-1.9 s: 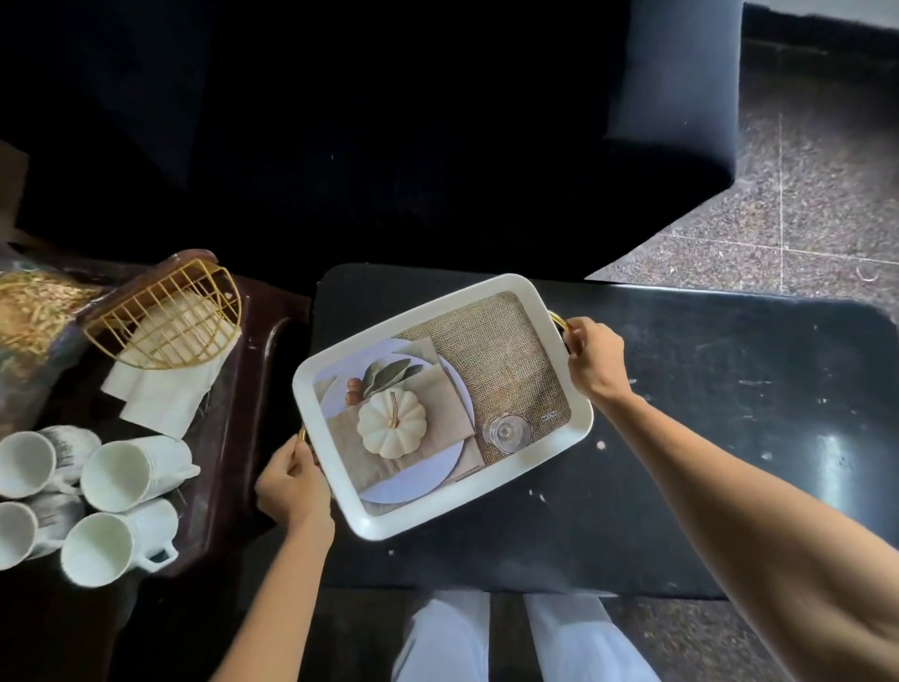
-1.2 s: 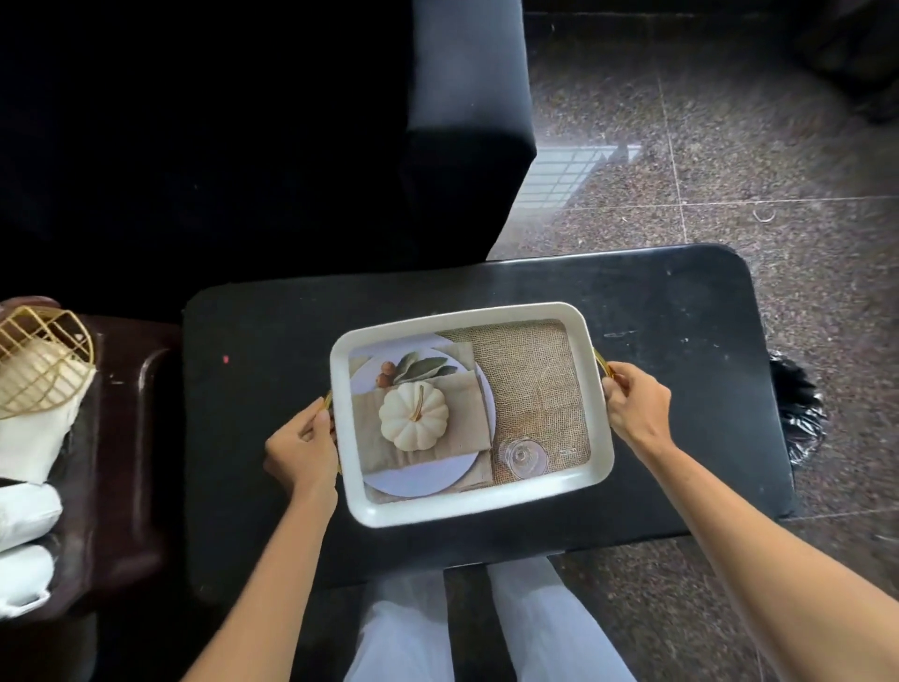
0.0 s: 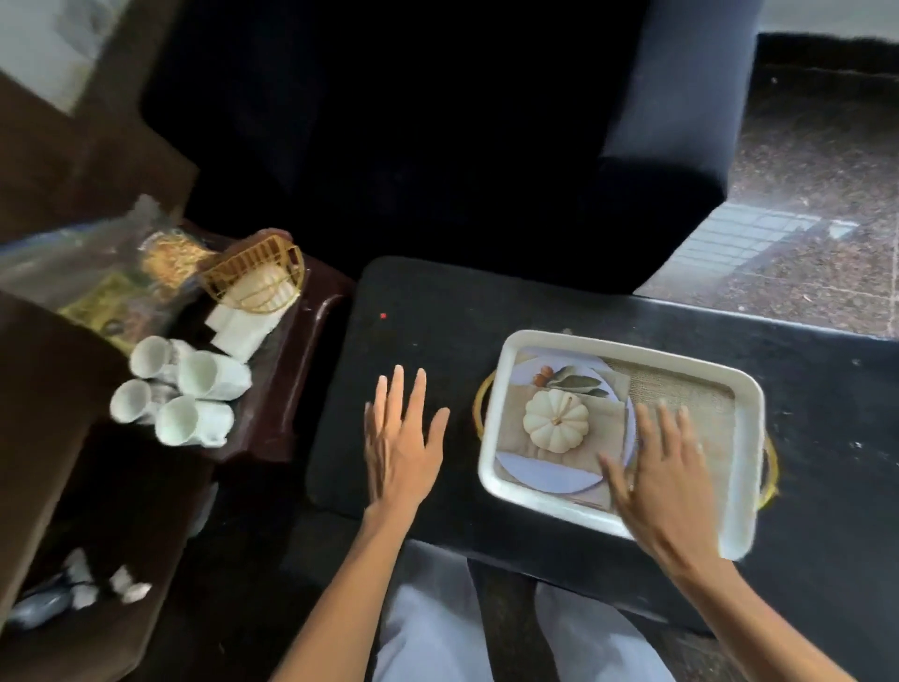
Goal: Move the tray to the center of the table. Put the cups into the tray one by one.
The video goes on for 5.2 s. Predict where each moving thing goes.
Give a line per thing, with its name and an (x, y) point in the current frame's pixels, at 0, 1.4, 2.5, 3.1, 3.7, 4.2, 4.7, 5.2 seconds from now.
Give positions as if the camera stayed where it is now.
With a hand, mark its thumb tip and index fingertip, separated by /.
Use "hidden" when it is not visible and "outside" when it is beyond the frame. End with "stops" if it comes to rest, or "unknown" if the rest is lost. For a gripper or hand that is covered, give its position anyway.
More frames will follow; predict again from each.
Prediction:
pale green-white mug: (191, 422) (202, 423) (495, 465) (513, 464) stops
left hand: (439, 411)/(417, 375) (154, 435)/(154, 419) (457, 456)/(464, 443) (484, 457)/(490, 446) (482, 456)/(482, 442) (283, 415)/(277, 390) (179, 402)/(168, 378) (189, 394)/(184, 374)
right hand: (605, 450)/(648, 407) (204, 448)/(205, 439) (519, 490)/(520, 478) (541, 483)/(542, 472) (543, 500)/(546, 467) (375, 451)/(390, 405) (234, 414)/(242, 366) (231, 389)/(235, 383)

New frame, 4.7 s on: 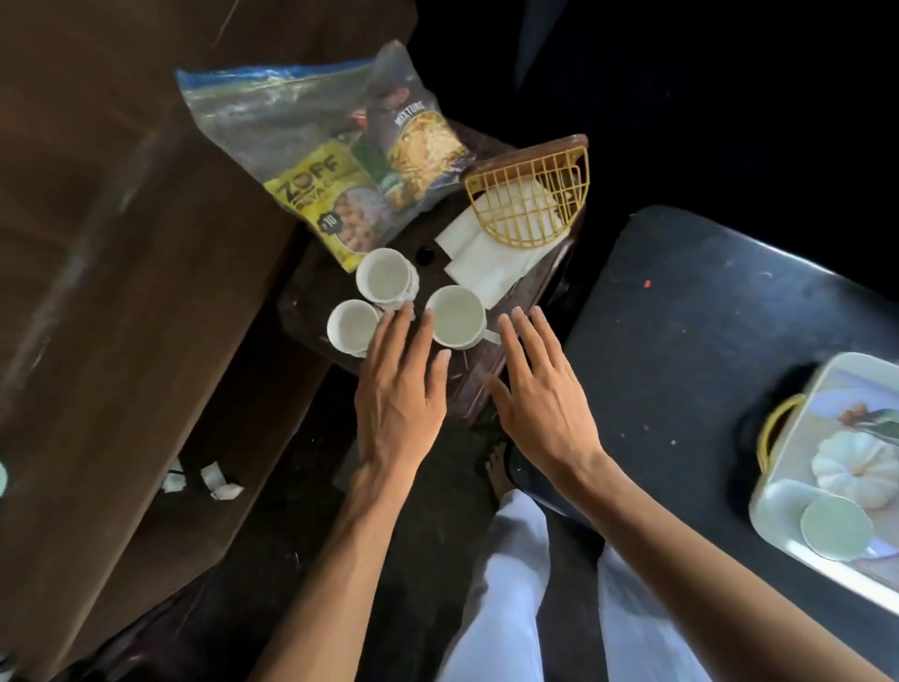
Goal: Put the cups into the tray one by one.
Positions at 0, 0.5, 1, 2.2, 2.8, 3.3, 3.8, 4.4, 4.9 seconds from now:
pale green-white mug: (457, 316) (458, 317) (525, 362) (861, 458) (838, 460) (833, 464) stops
left hand: (439, 351)/(423, 314) (454, 344)/(442, 314) (481, 352)/(489, 330) (844, 419)/(876, 440) (820, 421)/(860, 443) (805, 416)/(824, 425) (656, 419)/(609, 346) (353, 337)/(328, 301) (334, 324)/(335, 305)
right hand: (491, 377)/(512, 319) (489, 345)/(489, 336) (566, 392)/(568, 386) outside (891, 488)/(889, 475) outside/(897, 473) (664, 432)/(702, 360) (379, 399)/(384, 331) (379, 361)/(382, 342)

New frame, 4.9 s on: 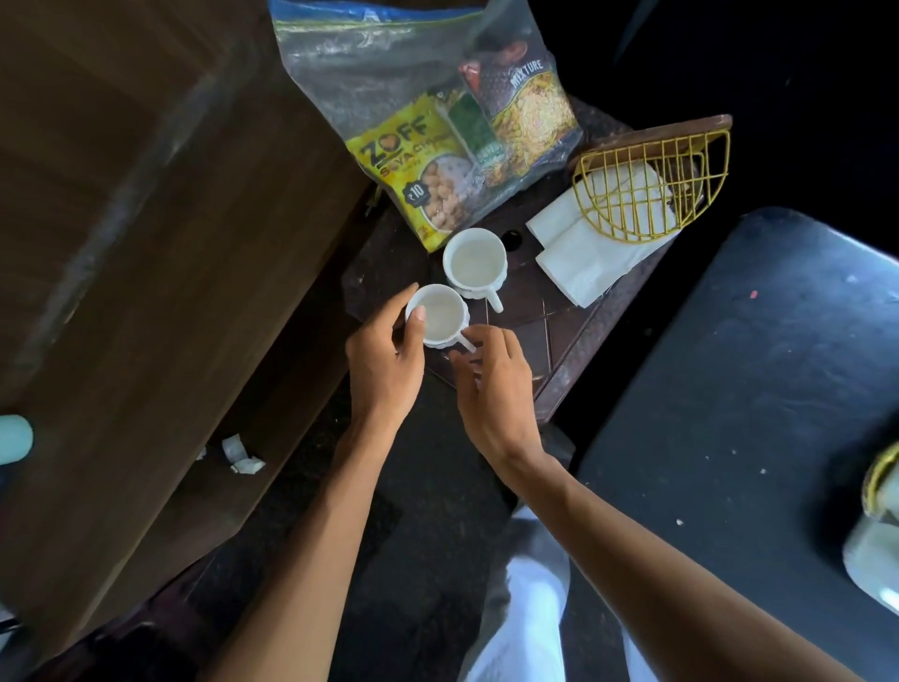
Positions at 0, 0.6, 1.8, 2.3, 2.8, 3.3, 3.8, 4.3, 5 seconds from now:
small white patterned cup: (437, 315) (534, 377) outside outside outside stops
small white patterned cup: (475, 262) (475, 262) (475, 262) (475, 262) (475, 262) (475, 262) (475, 262) (469, 276) (681, 397)
left hand: (414, 309)/(413, 287) (489, 367)/(513, 358) outside outside outside (601, 379)/(582, 334) (476, 271)/(455, 236) (442, 275)/(435, 252) (657, 387)/(671, 389)
right hand: (459, 354)/(463, 333) (587, 405)/(581, 395) outside outside outside (685, 427)/(723, 357) (487, 322)/(529, 251) (500, 299)/(508, 258) (751, 430)/(757, 416)

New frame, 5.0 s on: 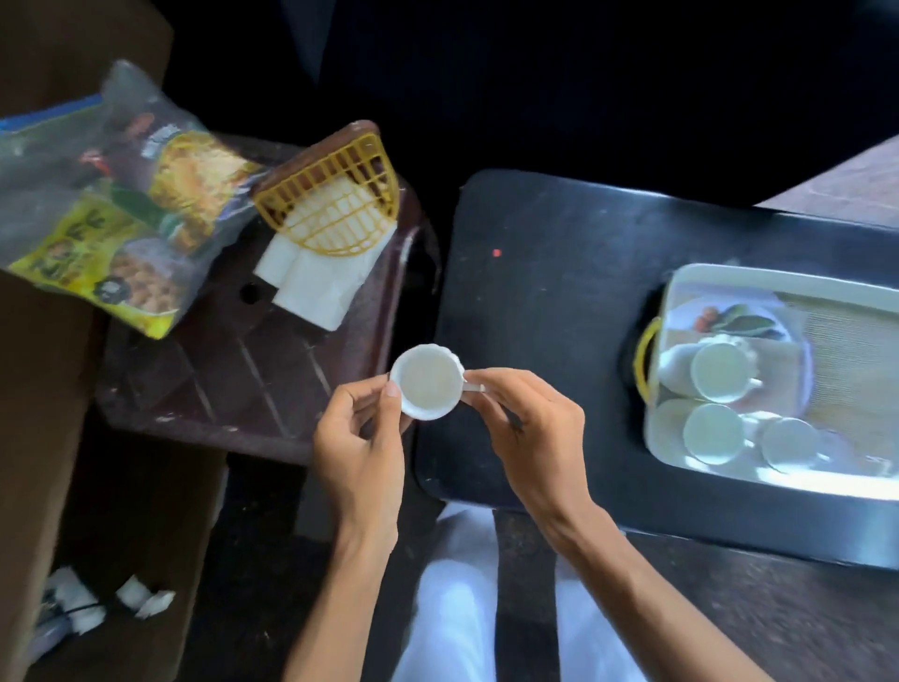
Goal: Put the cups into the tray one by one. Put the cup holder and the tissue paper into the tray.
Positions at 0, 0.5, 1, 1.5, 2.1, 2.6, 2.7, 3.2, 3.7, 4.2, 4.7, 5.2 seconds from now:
small white patterned cup: (427, 381) (788, 356) (818, 369) (781, 380) stops
gold wire holder with wooden base: (329, 188) (329, 188) (329, 188) (329, 188) (329, 188) (329, 188) (329, 188) (348, 186) (341, 142) (525, 306) (847, 401) outside
left hand: (387, 386)/(392, 385) (758, 350)/(763, 352) (767, 364)/(791, 362) (743, 374)/(760, 372) (654, 390)/(672, 370) (385, 341)/(356, 293) (359, 310)/(329, 253) (369, 247)/(334, 134) (369, 205)/(310, 116) (572, 345)/(516, 287) outside outside
right hand: (475, 390)/(471, 377) (846, 384)/(853, 366) (873, 388)/(875, 377) (829, 399)/(832, 387) (820, 390)/(823, 353) (474, 374)/(488, 281) (427, 346)/(448, 254) (367, 281)/(395, 195) (396, 221)/(453, 163) (593, 314)/(591, 269) outside outside

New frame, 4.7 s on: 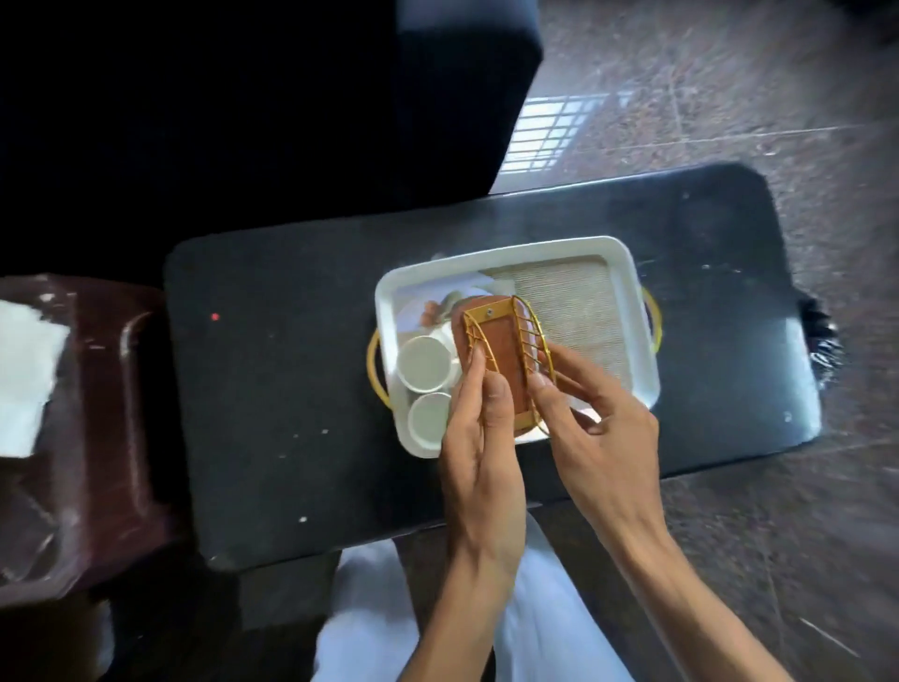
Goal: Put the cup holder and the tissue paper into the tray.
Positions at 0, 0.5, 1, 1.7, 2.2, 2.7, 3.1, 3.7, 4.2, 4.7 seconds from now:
gold wire holder with wooden base: (503, 360) (613, 341) (594, 350) (586, 355) stops
white tissue paper: (25, 375) (25, 375) (25, 375) (25, 375) (25, 375) (25, 375) (24, 389) (194, 407) (402, 379) (636, 328)
left hand: (507, 365)/(492, 332) (604, 302)/(610, 300) (593, 307)/(589, 308) (378, 372)/(342, 315) outside outside (2, 414)/outside (142, 405)/(146, 392) (347, 348)/(347, 332) (616, 269)/(608, 269)
right hand: (533, 377)/(536, 344) (697, 303)/(651, 312) (662, 311)/(627, 317) (382, 384)/(400, 304) (43, 443)/(51, 351) (11, 438)/(22, 367) (23, 410)/(66, 344) (189, 416)/(196, 402) (434, 395)/(435, 383) (663, 371)/(667, 352)

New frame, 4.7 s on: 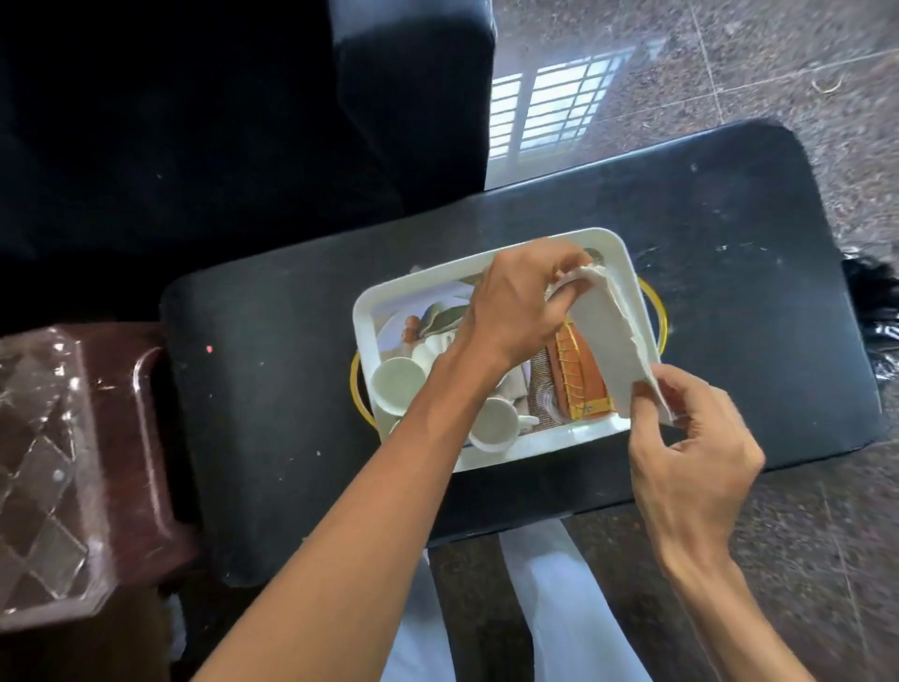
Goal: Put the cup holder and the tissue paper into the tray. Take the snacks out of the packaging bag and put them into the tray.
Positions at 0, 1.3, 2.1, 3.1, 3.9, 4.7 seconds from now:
white tissue paper: (618, 337) (588, 353) (588, 353) (588, 353) (588, 353) hidden
clear zip bag of snack packets: outside outside outside (92, 616) (423, 628) (681, 471)
left hand: (584, 276)/(576, 275) (208, 406)/(165, 363) outside outside outside unknown
right hand: (643, 389)/(647, 367) (258, 420)/(278, 341) outside outside unknown

